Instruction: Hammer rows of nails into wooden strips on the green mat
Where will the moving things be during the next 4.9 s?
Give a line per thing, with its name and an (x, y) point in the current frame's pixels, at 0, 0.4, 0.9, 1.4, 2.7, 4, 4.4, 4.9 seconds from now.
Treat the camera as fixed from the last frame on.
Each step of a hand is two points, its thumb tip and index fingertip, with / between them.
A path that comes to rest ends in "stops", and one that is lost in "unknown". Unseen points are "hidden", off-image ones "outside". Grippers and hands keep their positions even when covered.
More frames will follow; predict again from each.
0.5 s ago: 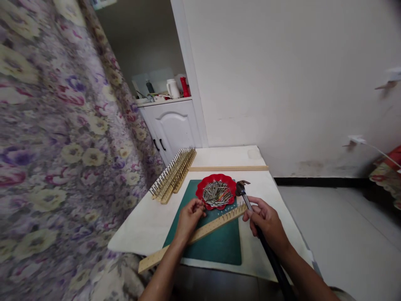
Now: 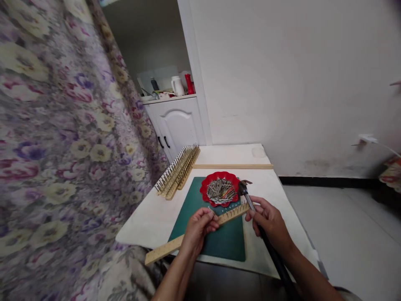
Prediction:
claw hammer with black handle: (261, 229) (260, 229) (258, 230) (257, 234) (245, 244) (266, 218) stops
metal nail: (214, 217) (222, 217) (224, 216) (224, 216) (224, 219) hidden hidden hidden
left hand: (214, 212)/(213, 216) (223, 219)/(222, 222) (223, 216)/(224, 220) (223, 217)/(224, 220) (222, 219)/(223, 224) (216, 205)/(218, 204) (226, 184)/(228, 186) (225, 182)/(226, 184)
right hand: (250, 209)/(247, 200) (249, 211)/(246, 201) (247, 212)/(245, 202) (245, 220)/(241, 210) (236, 235)/(231, 223) (257, 200)/(254, 192) stops

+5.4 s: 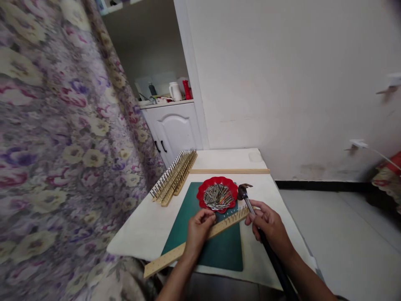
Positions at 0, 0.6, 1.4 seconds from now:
claw hammer with black handle: (260, 232) (257, 233) (243, 249)
metal nail: (213, 215) (220, 220) (221, 223)
left hand: (215, 215)/(214, 217) (221, 220)/(221, 222) (220, 223)/(222, 223)
right hand: (250, 212)/(247, 203) (248, 215)/(244, 206) (231, 237)/(227, 225)

